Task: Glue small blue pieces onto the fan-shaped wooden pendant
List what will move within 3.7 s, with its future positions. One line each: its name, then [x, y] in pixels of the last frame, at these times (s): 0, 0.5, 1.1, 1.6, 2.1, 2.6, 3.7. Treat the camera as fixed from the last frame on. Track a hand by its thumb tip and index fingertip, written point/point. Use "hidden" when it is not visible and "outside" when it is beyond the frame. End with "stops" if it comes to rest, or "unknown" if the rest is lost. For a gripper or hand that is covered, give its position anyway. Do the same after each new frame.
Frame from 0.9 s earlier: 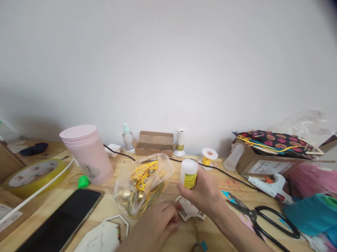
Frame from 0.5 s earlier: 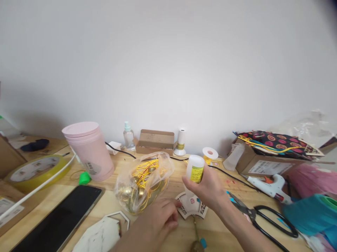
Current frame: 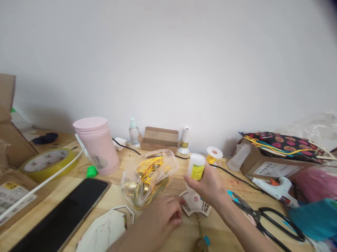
white glue bottle with yellow label: [195, 173] [197, 173] [200, 175] [196, 176] [211, 170] [208, 178] [263, 215]
left hand: [178, 220]/[181, 225] [179, 218]/[182, 225] [179, 218]/[180, 226] [178, 218]/[180, 226] [178, 217]/[180, 225] [177, 218]/[179, 226] [190, 195]/[187, 198]
right hand: [187, 174]/[193, 169] [189, 174]/[195, 171] [190, 176]/[197, 173] [189, 177]/[195, 170] [200, 170]/[205, 171] [195, 179]/[202, 181] [265, 205]/[247, 205]

